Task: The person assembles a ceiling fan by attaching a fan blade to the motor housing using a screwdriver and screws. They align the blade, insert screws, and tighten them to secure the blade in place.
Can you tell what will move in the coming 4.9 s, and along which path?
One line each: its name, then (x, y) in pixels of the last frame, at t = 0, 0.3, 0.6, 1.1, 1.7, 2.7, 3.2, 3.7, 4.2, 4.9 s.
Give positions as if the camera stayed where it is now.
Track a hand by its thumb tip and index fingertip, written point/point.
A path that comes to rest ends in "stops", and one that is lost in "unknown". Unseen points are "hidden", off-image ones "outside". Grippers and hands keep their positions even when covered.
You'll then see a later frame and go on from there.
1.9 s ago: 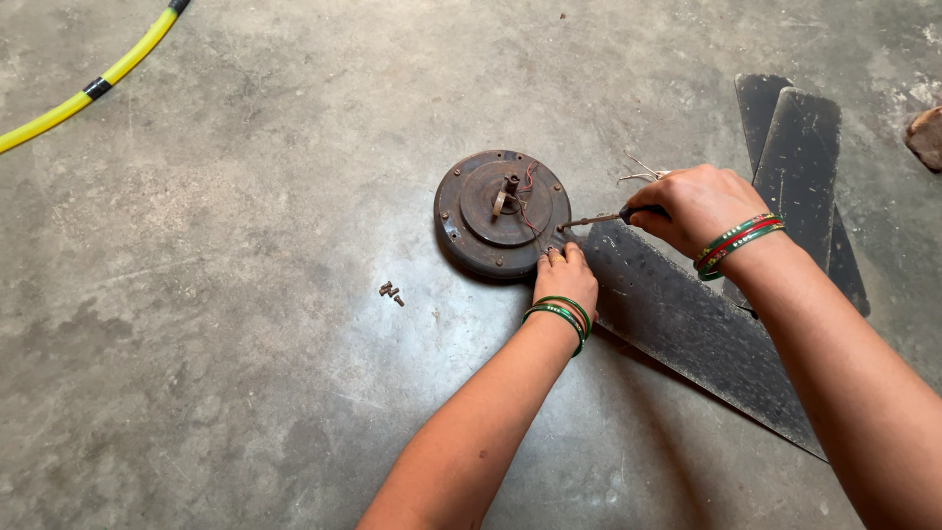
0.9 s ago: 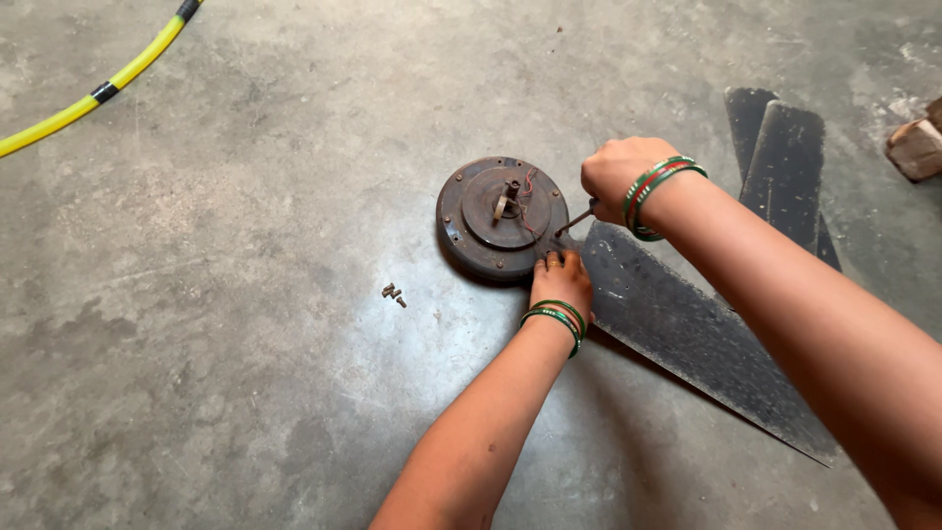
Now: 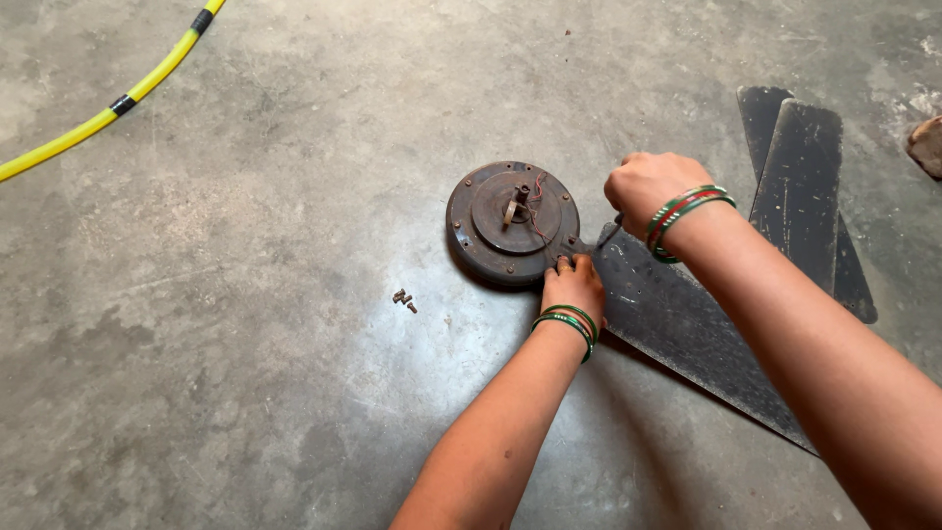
blue-handled screwdriver: (618, 224) (627, 215) (620, 220) (611, 220) (606, 215) (606, 202) stops
right hand: (634, 213)/(627, 209) (649, 218)/(642, 202) (645, 223)/(638, 212) (633, 223)/(629, 210) (630, 226)/(614, 199) (616, 188)/(632, 169) (623, 177)/(628, 136) (623, 182)/(650, 170) (629, 186)/(636, 174) (620, 168)/(625, 161)

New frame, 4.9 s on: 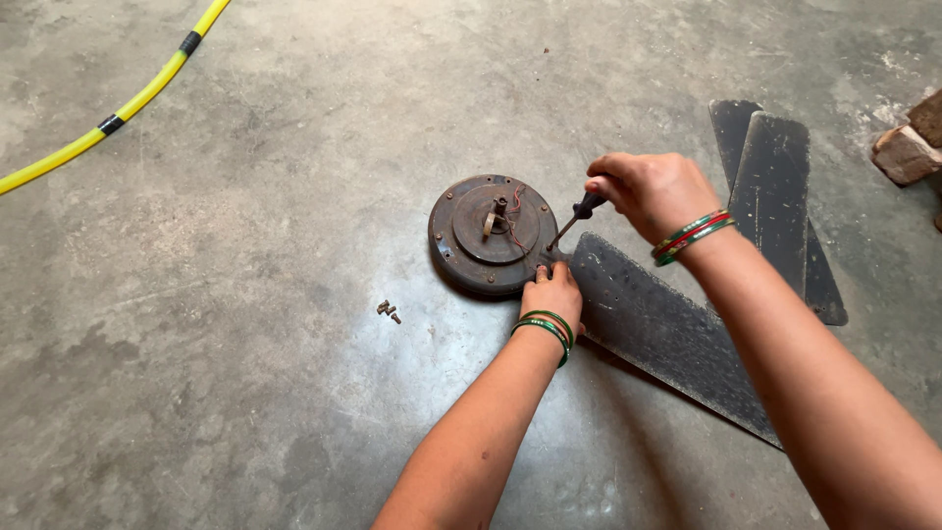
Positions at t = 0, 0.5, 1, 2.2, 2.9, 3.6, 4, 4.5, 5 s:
right hand: (590, 182)/(595, 175) (601, 190)/(627, 178) (598, 199)/(597, 179) (594, 205)/(593, 180) (593, 189)/(589, 127) (605, 199)/(596, 168) (579, 192)/(611, 187) (586, 196)/(603, 187) (586, 207)/(591, 181)

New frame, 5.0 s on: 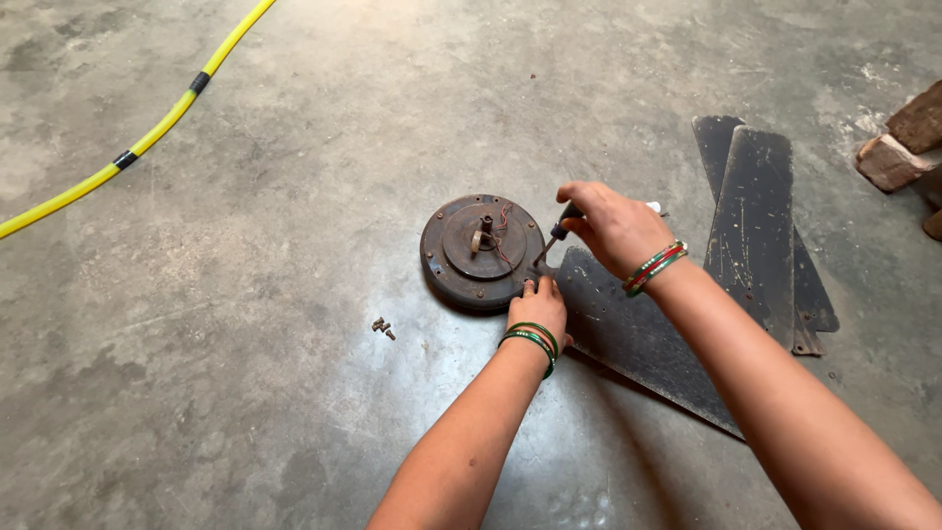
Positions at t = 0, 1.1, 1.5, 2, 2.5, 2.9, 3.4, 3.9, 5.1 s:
blue-handled screwdriver: (558, 233) (555, 236) (563, 238) (579, 237) (561, 248) (562, 249) (544, 249) (563, 250) (579, 246)
dusty black fan blade: (670, 350) (670, 352) (675, 351) (684, 353) (689, 360) (685, 360) stops
right hand: (564, 225)/(567, 200) (558, 219)/(575, 209) (584, 235)/(568, 214) (586, 215)/(615, 211) (582, 248)/(580, 241) (586, 248)/(578, 232) (556, 244)/(565, 240) (581, 248)/(574, 235) (586, 241)/(598, 241)

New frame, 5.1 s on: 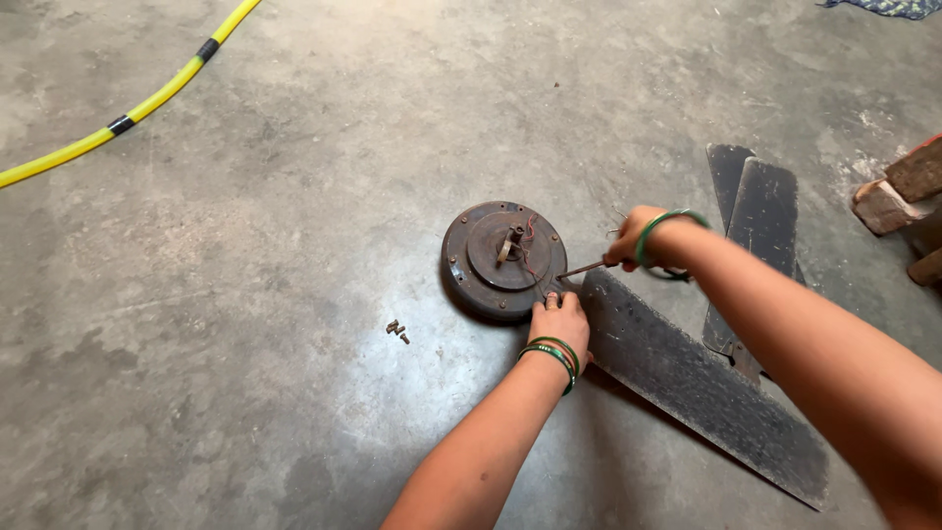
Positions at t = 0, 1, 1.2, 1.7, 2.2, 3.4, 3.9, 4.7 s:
blue-handled screwdriver: (601, 264) (580, 268) (581, 270) (590, 263) (600, 265) (589, 271) (588, 261) (607, 265)
right hand: (610, 259)/(620, 261) (591, 255)/(585, 248) (602, 274)/(602, 264) (598, 266)/(607, 247) (616, 265)/(624, 259) (615, 274)/(611, 259) (601, 255)/(617, 253) (614, 270)/(631, 265)

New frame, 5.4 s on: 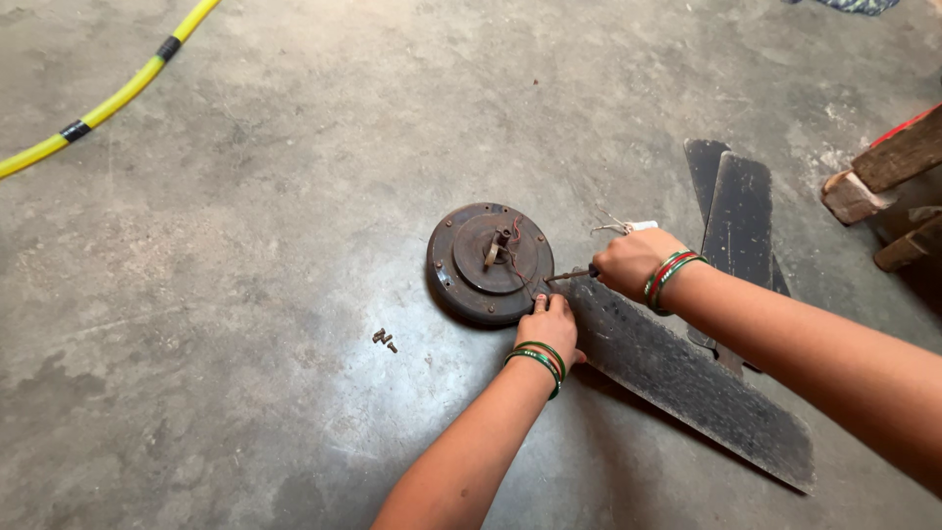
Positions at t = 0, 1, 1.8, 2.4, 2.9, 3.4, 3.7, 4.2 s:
blue-handled screwdriver: (589, 272) (573, 290) (585, 287) (520, 294) (501, 377) (507, 400) (507, 407) (533, 403)
dusty black fan blade: (687, 378) (687, 385) (660, 374) (680, 380) stops
small rusty screw: (387, 339) (387, 339) (387, 339) hidden hidden hidden hidden (498, 351)
left hand: (583, 362)/(559, 302) (579, 358)/(559, 305) (562, 364)/(548, 305) (391, 351)/(385, 336) (387, 351)/(378, 344) (378, 350)/(371, 351) (369, 349)/(365, 343) (493, 346)/(501, 343)
right hand: (610, 276)/(620, 275) (589, 296)/(591, 287) (574, 283)/(582, 286) (509, 297)/(513, 277) (497, 375)/(497, 352) (508, 406)/(504, 383) (505, 409)/(505, 388) (505, 364)/(505, 349)

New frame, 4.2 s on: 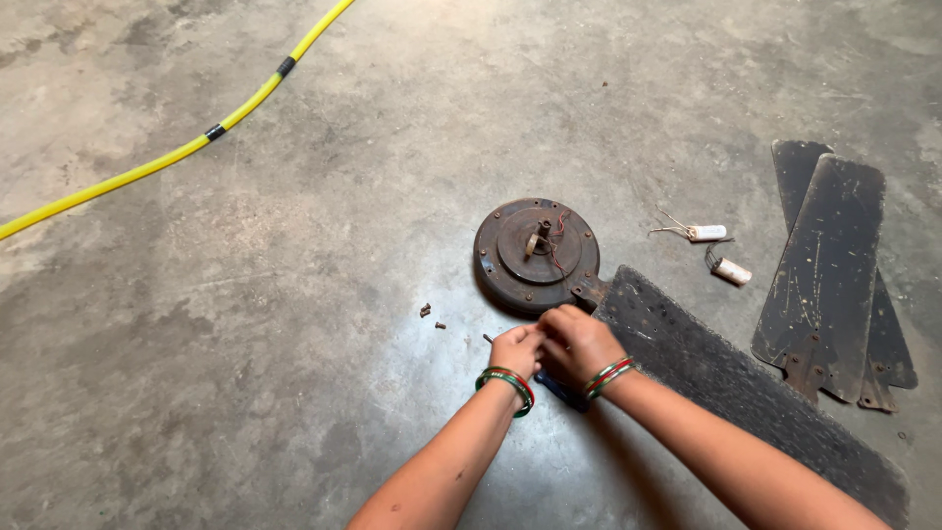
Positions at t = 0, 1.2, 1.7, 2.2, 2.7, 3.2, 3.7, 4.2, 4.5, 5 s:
round rusty fan motor housing: (537, 256) (537, 256) (537, 256) (537, 256) (537, 249) (544, 241) (556, 230) stops
dusty black fan blade: (739, 389) (739, 389) (739, 389) (739, 389) (741, 366) (760, 286) (769, 267) stops
small rusty screw: (539, 330) hidden (616, 325) stops
left hand: (541, 331)/(550, 328) (551, 365)/(560, 361) (525, 356)/(534, 338) (551, 374)/(558, 361) (560, 403)/(573, 400) (541, 371)/(555, 372) (537, 361)/(558, 355) (689, 346)/(721, 307) (681, 380)/(698, 321) (585, 382)/(589, 345)
right hand: (544, 343)/(545, 328) (584, 360)/(598, 342) (566, 331)/(582, 309) (583, 380)/(572, 339) (671, 390)/(675, 373) (720, 339)/(715, 314) (687, 340)/(699, 306) (846, 364)/(923, 391) (798, 346)/(855, 332) (589, 385)/(609, 332)

